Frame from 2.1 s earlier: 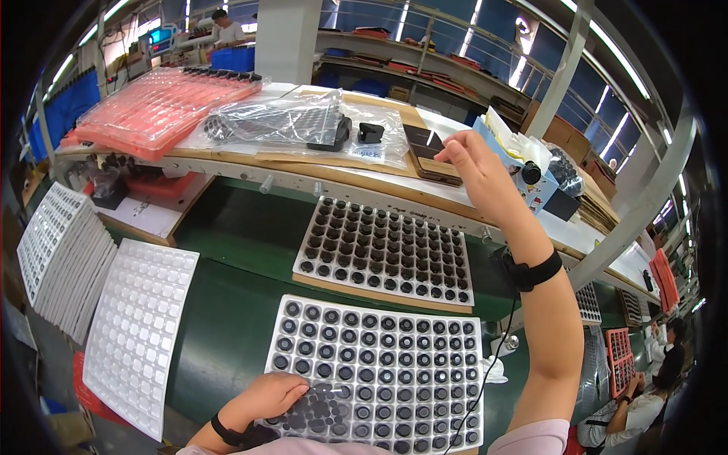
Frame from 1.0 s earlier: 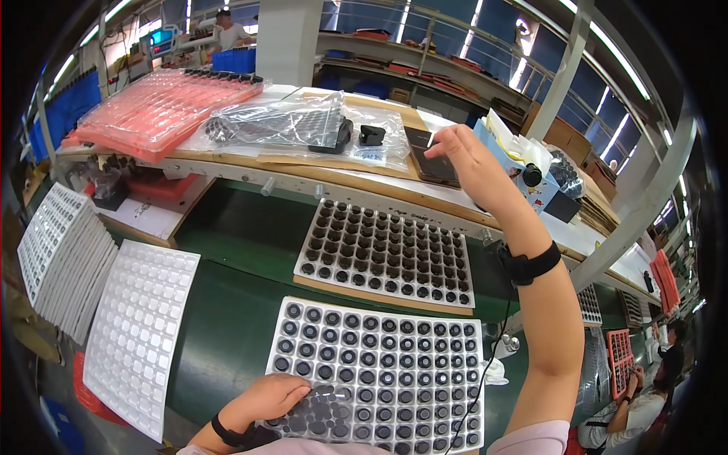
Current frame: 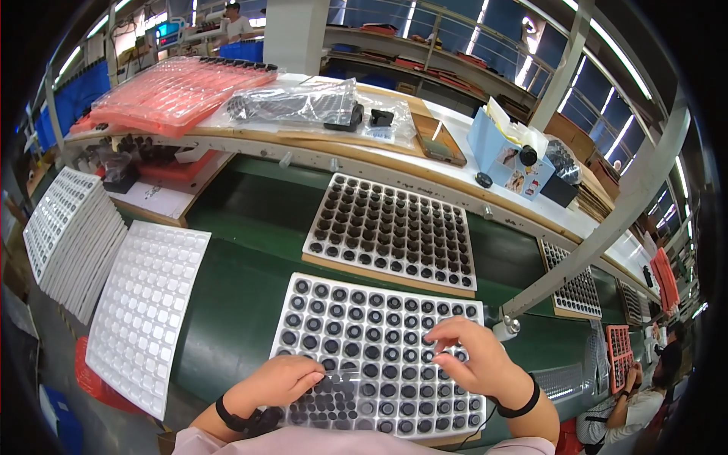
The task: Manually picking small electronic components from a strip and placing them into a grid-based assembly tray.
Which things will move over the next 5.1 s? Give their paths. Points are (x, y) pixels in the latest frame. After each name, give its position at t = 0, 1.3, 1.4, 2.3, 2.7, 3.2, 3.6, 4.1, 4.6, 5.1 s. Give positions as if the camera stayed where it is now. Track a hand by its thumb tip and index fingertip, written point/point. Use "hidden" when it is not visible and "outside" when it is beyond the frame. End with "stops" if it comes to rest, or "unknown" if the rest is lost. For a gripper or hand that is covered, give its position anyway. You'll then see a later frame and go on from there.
clear sheet of black round stickers: (326, 402) (351, 446) (359, 441) (369, 434) (317, 451) outside (289, 454) outside outside outside
white tray of black round components on cardboard: (384, 354) (384, 354) (384, 354) (384, 354) (386, 355) (375, 338) (375, 329) (363, 346) (359, 351) (354, 349)
left hand: (320, 378)/(320, 376) (337, 453)/(342, 427) (339, 447)/(345, 422) (348, 438)/(353, 418) (294, 437)/(300, 422) (243, 443)/(250, 437) (267, 443)/(279, 439) outside outside outside
right hand: (434, 361)/(432, 334) (375, 448)/(382, 434) (381, 445)/(389, 427) (397, 439)/(402, 428) (483, 403)/(480, 398) (490, 368)/(485, 371) (482, 381)/(468, 381) (458, 427)/(440, 421) (457, 447)/(442, 448) (412, 279)/(409, 275)

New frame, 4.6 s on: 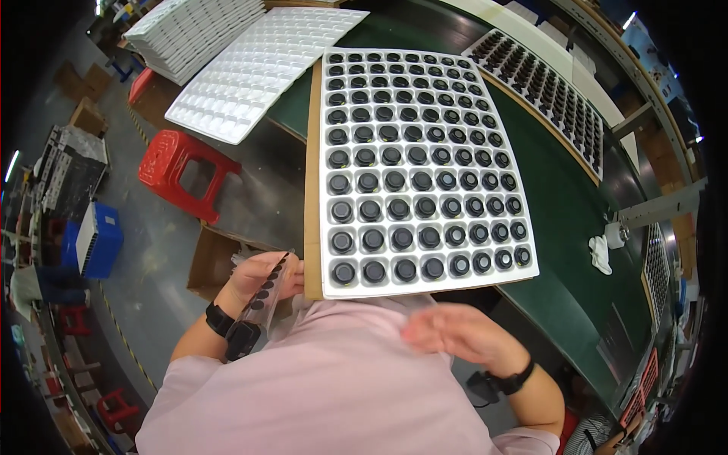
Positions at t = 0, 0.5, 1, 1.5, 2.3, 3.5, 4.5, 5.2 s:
clear sheet of black round stickers: (262, 301) (263, 305) (260, 300) (242, 262) (276, 67) (215, 109) (256, 116) (299, 88)
white tray of black round components on cardboard: (417, 157) (422, 152) (417, 164) (439, 181) (419, 157) (407, 115) (418, 126) (406, 87)
left hand: (268, 266)/(284, 278) (269, 271)/(277, 286) (273, 269)/(285, 282) (257, 229)/(267, 242) (262, 71)/(278, 70) (225, 97)/(241, 99) (260, 84)/(280, 100) (283, 84)/(293, 81)
right hand: (440, 317)/(423, 304) (502, 114)/(503, 122) (497, 119)/(494, 130) (535, 166)/(521, 167) (528, 221)/(518, 216) (455, 211)/(405, 221) (442, 234)/(406, 227) (352, 93)/(358, 81)

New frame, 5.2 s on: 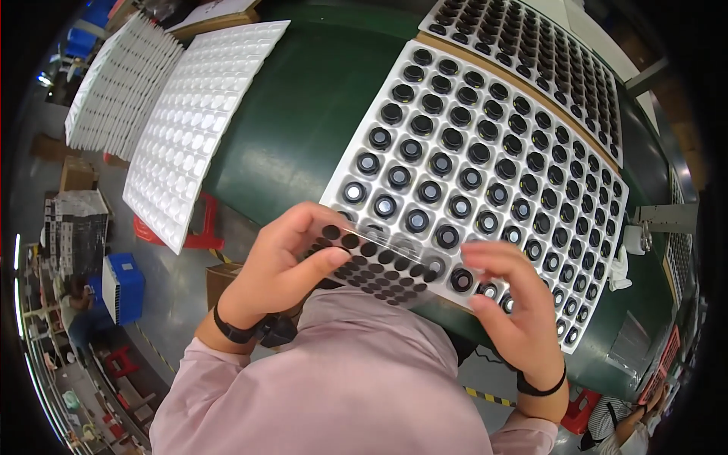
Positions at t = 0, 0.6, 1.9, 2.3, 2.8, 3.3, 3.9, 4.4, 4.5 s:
clear sheet of black round stickers: (375, 265) (424, 226) (418, 229) (412, 216) (412, 211) stops
small black round sticker: hidden hidden hidden (393, 174) (391, 132) stops
left hand: (341, 254)/(346, 230) (402, 215)/(405, 191) (415, 226)/(388, 212) (408, 210)/(376, 199) (390, 216)/(381, 186) stops
right hand: (470, 298)/(472, 260) (462, 240)/(455, 203) (427, 198)/(429, 180) (430, 189)/(428, 168) (418, 143)/(421, 134) (415, 146)/(419, 139) (417, 144)/(419, 137) (421, 143)/(422, 135) (424, 141)/(424, 133)

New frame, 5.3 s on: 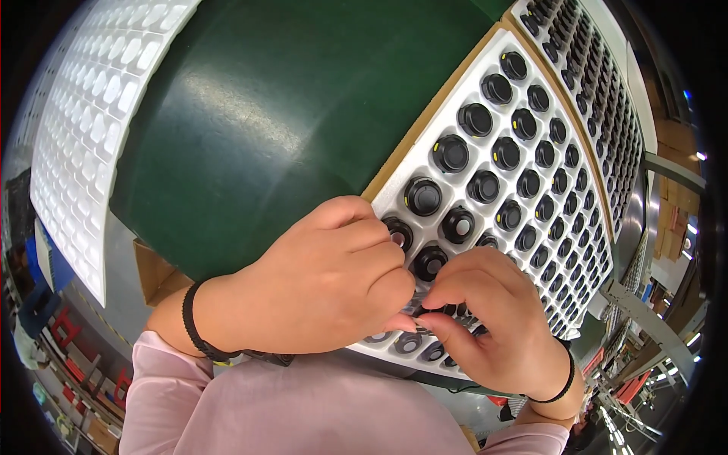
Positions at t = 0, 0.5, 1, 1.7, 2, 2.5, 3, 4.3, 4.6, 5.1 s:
clear sheet of black round stickers: (438, 318) (430, 321) (470, 333) (450, 347) (447, 337) (448, 336) (449, 335) (457, 330) (454, 331) (464, 349)
small black round sticker: hidden (420, 317) (450, 340) (492, 256) (464, 230) (461, 227) stops
small black round sticker: hidden hidden hidden hidden hidden hidden hidden hidden (454, 319) (496, 304)
left hand: (403, 332)/(378, 289) (405, 334)/(374, 295) (426, 361)/(401, 310) (413, 347)/(401, 301) (404, 328)/(392, 286) (405, 325)/(388, 286) (409, 324)/(392, 286) (424, 323)/(420, 300) (425, 329)/(423, 299) (411, 346)/(420, 309)
right hand: (427, 321)/(434, 305) (438, 317)/(440, 318) (448, 339)/(469, 317) (484, 263)/(499, 253) (475, 234)/(483, 228) (474, 230)/(483, 225) (471, 228)/(483, 224) (458, 319)/(470, 307) (458, 319)/(470, 311) (492, 303)/(506, 292)

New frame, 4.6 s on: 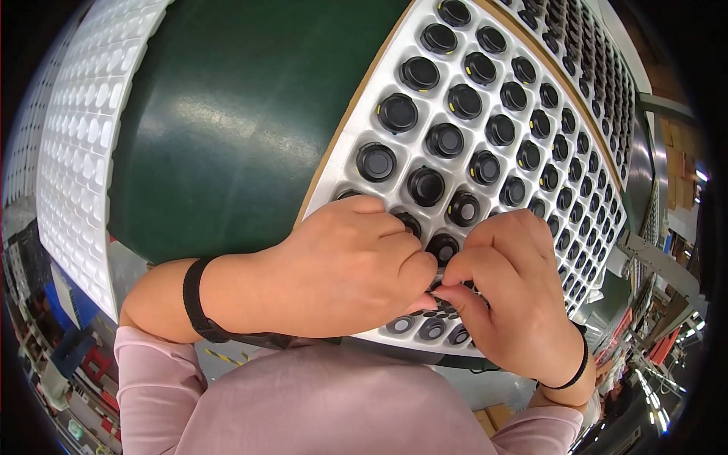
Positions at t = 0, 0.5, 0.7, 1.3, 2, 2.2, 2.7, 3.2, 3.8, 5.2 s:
clear sheet of black round stickers: (446, 305) (463, 324) (463, 325) (460, 321) (467, 317) (474, 315) (493, 331) (499, 342) (495, 336) (487, 319)
small black round sticker: (435, 290) (480, 267) (472, 214) (465, 210) stops
small black round sticker: hidden hidden hidden hidden hidden hidden hidden hidden (514, 324) (491, 225)
left hand: (416, 307)/(405, 273) (405, 326)/(406, 286) (410, 327)/(418, 287) (411, 312)/(408, 275) (417, 310)/(413, 272) (425, 317)/(428, 275) (436, 347)/(452, 309) (470, 334)/(470, 313) (465, 321)/(460, 300) (456, 314)/(454, 282)
right hand: (451, 291)/(457, 280) (486, 270)/(496, 253) (486, 221)/(493, 211) (481, 217)/(488, 211) (496, 223)/(506, 218) (489, 297)/(502, 279) (479, 339)/(493, 316) (502, 328)/(518, 316) (511, 310)/(531, 303) (496, 220)/(505, 220)

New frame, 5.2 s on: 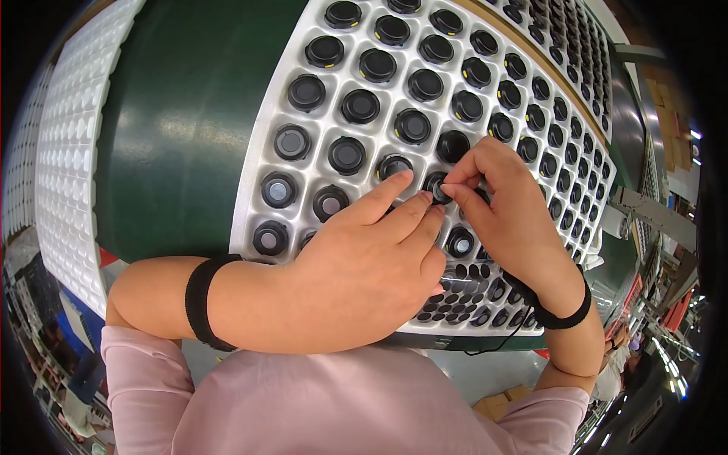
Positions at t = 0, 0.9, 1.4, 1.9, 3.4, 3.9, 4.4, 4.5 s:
clear sheet of black round stickers: (455, 296) (466, 293) (460, 308) (454, 312) (455, 307) stops
small black round sticker: hidden hidden (479, 281) (472, 206) stops
left hand: (419, 293)/(411, 258) (419, 292)/(415, 278) (424, 290)/(412, 275) (431, 293)/(424, 267) (432, 284)/(424, 259) stops
right hand: (454, 187)/(463, 185) (470, 287)/(482, 273) (487, 275)/(508, 266) (485, 209)/(493, 204) (484, 207)/(492, 203) (484, 204)/(492, 202) (486, 200)/(495, 199) (493, 199)/(502, 198)

